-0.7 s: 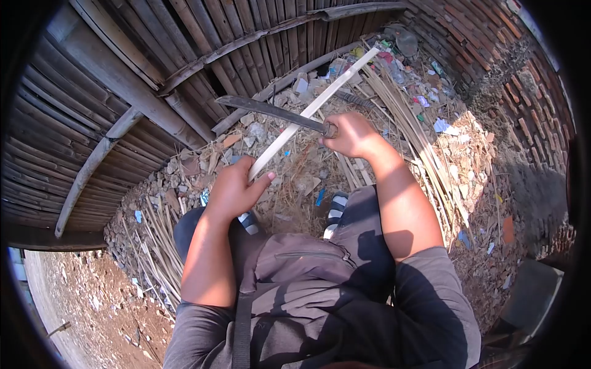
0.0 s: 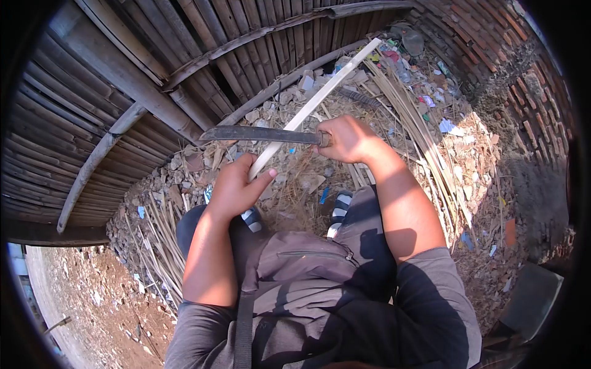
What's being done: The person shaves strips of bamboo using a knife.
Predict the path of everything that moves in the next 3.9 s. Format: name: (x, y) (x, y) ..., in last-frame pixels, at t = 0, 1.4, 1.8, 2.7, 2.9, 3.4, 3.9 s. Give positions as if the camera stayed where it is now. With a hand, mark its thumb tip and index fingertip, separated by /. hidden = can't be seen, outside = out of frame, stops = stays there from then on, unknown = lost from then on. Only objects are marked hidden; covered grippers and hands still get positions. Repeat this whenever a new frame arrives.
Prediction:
pale bamboo strip: (311, 105) (312, 103) (313, 110) (315, 113) (315, 116) (316, 121) (317, 123)
long dark-bladed knife: (268, 135) (292, 97) (265, 141) (291, 102) (287, 110) (283, 118) (283, 119)
left hand: (274, 173)/(259, 170) (279, 178)/(268, 173) (281, 178)/(268, 174) (282, 180)/(268, 176) stops
right hand: (318, 153)/(323, 139) (331, 135)/(334, 120) (318, 157)/(317, 140) (332, 136)/(336, 118) (329, 140)/(332, 121) (327, 145)/(329, 130) (327, 146)/(328, 131)

